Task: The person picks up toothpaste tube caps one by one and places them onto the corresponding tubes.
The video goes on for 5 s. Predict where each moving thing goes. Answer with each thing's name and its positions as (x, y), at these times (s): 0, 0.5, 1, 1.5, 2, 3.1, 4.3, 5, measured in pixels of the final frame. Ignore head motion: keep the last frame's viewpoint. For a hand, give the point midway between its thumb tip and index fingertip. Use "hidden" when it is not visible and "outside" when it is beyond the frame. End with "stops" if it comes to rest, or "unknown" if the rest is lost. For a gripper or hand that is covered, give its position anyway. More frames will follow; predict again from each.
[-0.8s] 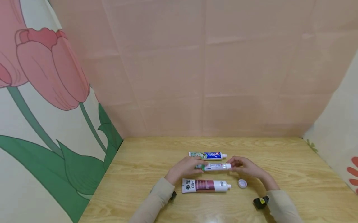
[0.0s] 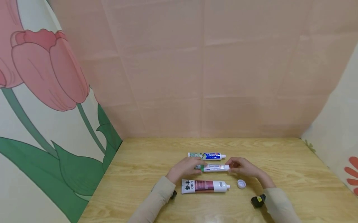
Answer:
left hand: (212, 170) (212, 171) (211, 171) (211, 172) (211, 172) (213, 172) (214, 184) (213, 188)
right hand: (235, 169) (234, 169) (234, 170) (234, 170) (235, 170) (240, 170) (245, 181) (248, 185)

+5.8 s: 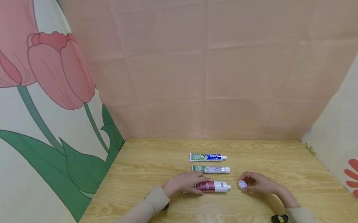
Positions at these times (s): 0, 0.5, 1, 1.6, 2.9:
maroon and white toothpaste tube: (207, 186) (207, 186) (208, 186) (208, 185) (207, 177)
white round toothpaste cap: (242, 185) (241, 184) (241, 183) (241, 182) (237, 171)
left hand: (214, 188) (214, 188) (215, 188) (215, 186) (212, 177)
right hand: (249, 186) (248, 185) (247, 185) (248, 185) (243, 172)

